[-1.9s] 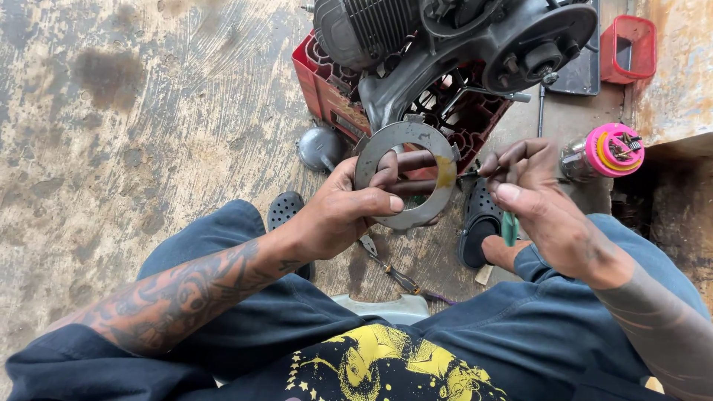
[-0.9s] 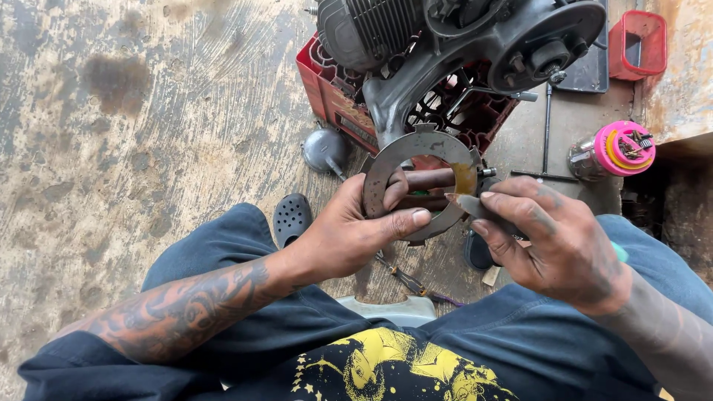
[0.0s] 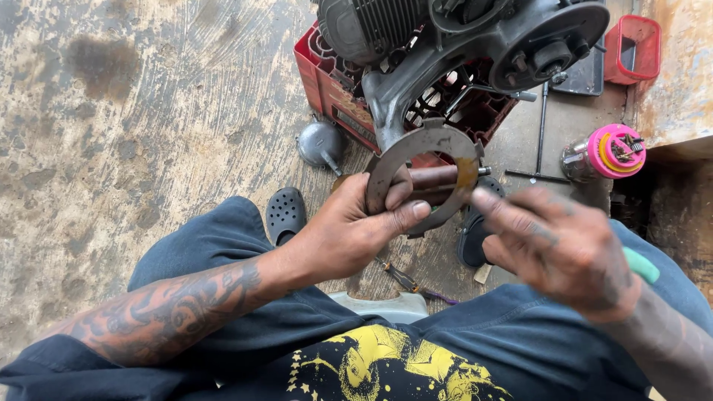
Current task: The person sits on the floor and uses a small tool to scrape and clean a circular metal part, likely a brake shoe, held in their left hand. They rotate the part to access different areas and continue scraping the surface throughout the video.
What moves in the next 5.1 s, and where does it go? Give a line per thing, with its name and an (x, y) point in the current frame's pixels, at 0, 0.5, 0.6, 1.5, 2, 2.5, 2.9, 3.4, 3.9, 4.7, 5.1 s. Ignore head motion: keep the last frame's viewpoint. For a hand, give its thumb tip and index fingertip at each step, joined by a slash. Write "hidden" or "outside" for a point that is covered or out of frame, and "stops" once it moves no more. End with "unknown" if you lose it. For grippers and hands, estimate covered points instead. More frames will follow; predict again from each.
left hand: (429, 208)/(382, 207) (426, 206)/(411, 208) (425, 205)/(396, 205) (426, 202)/(385, 201) (426, 207)/(390, 209) (428, 214)/(446, 204) (423, 209)/(387, 209) (427, 217)/(380, 218) (425, 221)/(384, 222) (424, 217)/(384, 221) (427, 219)/(402, 231)
right hand: (485, 233)/(481, 196) (483, 237)/(486, 191) (484, 235)/(486, 192) (484, 247)/(489, 185) (482, 244)/(490, 188) (500, 224)/(485, 194) (489, 237)/(492, 190) (485, 241)/(484, 197) (483, 245)/(480, 201) (489, 234)/(487, 198) (485, 237)/(487, 194)

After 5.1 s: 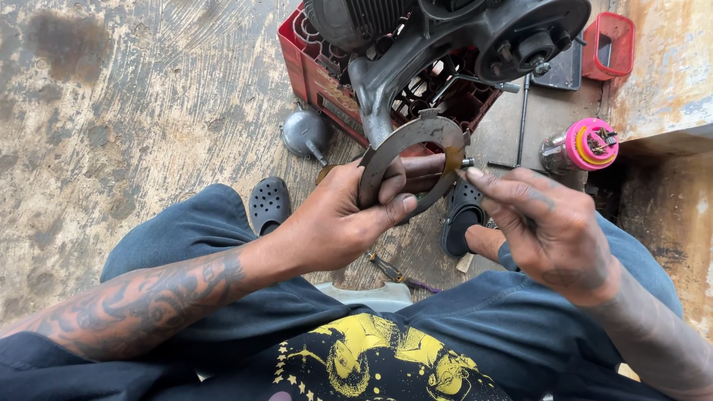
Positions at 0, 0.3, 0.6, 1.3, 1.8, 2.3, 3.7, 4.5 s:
tabbed metal ring plate: (412, 169) (414, 171) (412, 169) (408, 165) (413, 177) (392, 150) (407, 159) (410, 170)
green-handled scraping knife: (481, 187) (477, 197) (481, 188) (481, 187) (533, 161) (580, 214) (478, 219) (450, 205)
left hand: (416, 200)/(391, 212) (417, 204)/(444, 159) (415, 200)/(390, 212) (411, 192)/(370, 194) (415, 209)/(367, 211) (404, 178)/(431, 147) (407, 185)/(369, 189) (410, 198)/(439, 165)
right hand: (471, 221)/(474, 177) (469, 225)/(467, 186) (484, 205)/(472, 178) (469, 223)/(475, 177) (516, 167)/(511, 140) outside/(578, 176) (457, 204)/(458, 198) (452, 203)/(456, 222)

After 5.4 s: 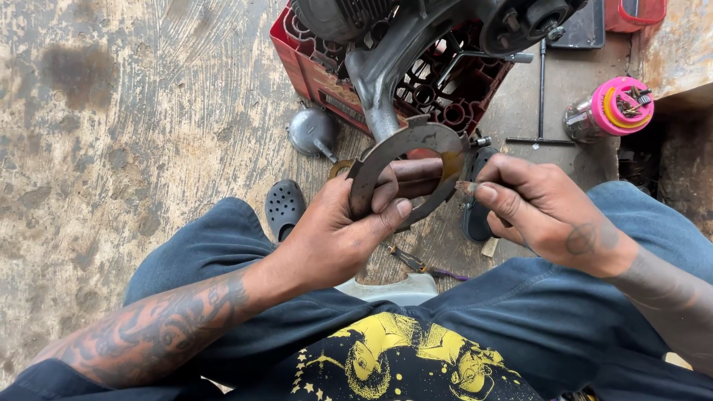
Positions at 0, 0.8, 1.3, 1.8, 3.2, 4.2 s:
green-handled scraping knife: (474, 190) (471, 188) (467, 192) (471, 187) (456, 204) (461, 197)
right hand: (478, 188)/(491, 208) (473, 189)/(488, 208) (470, 191)/(484, 212) (475, 187)/(489, 208) (462, 204)/(458, 217) (468, 200)/(463, 209)

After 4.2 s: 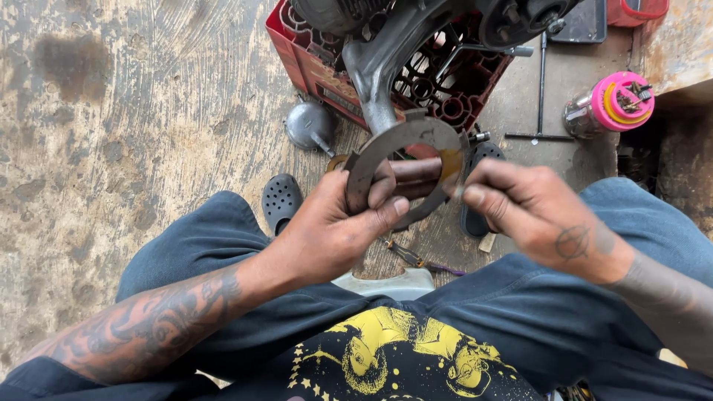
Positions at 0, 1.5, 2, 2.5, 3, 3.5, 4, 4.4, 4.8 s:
tabbed metal ring plate: (404, 172) (407, 177) (406, 179) (407, 180) (407, 181) (407, 182) (406, 180) (406, 179) (409, 188)
green-handled scraping knife: (459, 193) (469, 183) (471, 181) (470, 183) (470, 183) (468, 188) (468, 189) (466, 186) (459, 200)
left hand: (407, 202)/(371, 208) (407, 207)/(372, 213) (407, 210)/(372, 216) (408, 210)/(376, 216) (409, 212)/(374, 216) (409, 213)/(372, 219) (406, 212)/(368, 218) (408, 212)/(371, 216) (412, 216)/(378, 227)
right hand: (465, 196)/(460, 205) (474, 182)/(489, 205) (478, 181)/(491, 205) (476, 186)/(485, 206) (476, 186)/(486, 207) (476, 189)/(484, 209) (473, 190)/(485, 213) (473, 188)/(484, 210) (465, 200)/(477, 219)

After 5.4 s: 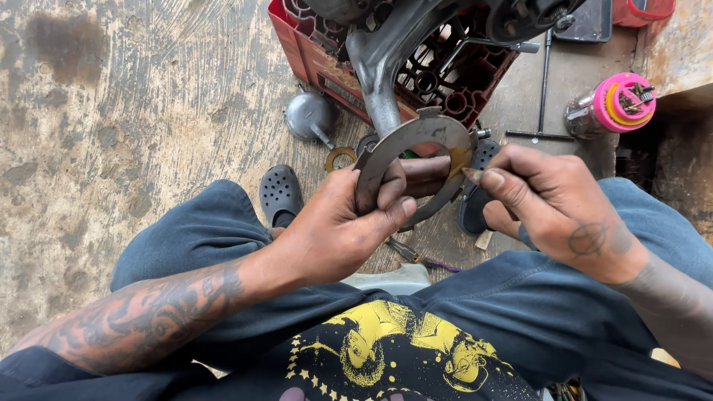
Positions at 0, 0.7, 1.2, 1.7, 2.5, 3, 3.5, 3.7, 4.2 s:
green-handled scraping knife: (477, 177) (473, 179) (478, 175) (476, 174) (466, 189) (470, 187) (471, 180) (467, 189) (466, 186)
right hand: (484, 176)/(498, 199) (482, 181)/(490, 202) (485, 181)/(498, 198) (484, 173)/(493, 191) (473, 189)/(486, 208) (477, 187)/(488, 204) (477, 185)/(490, 198) (475, 191)/(488, 206) (474, 191)/(484, 200)

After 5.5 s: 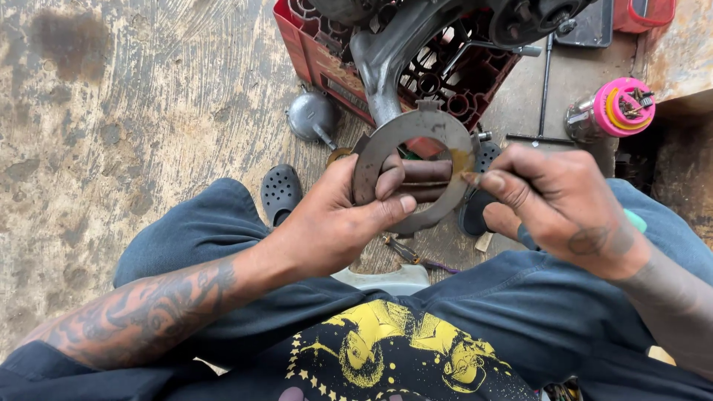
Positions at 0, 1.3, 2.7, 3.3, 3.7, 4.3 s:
tabbed metal ring plate: (413, 170) (415, 170) (415, 185) (418, 177) (419, 157) (491, 150)
green-handled scraping knife: (476, 179) (461, 189) (570, 179) (496, 179) (513, 188) (594, 177)
left hand: (418, 205)/(450, 170) (416, 199)/(383, 201) (415, 219)/(448, 178) (431, 201)/(399, 203) (430, 187)/(396, 190) (458, 188)/(482, 152)
right hand: (487, 178)/(495, 192) (470, 190)/(474, 200) (601, 74)/(552, 112) (445, 206)/(461, 129) (453, 182)/(439, 133) (541, 126)/(534, 128)

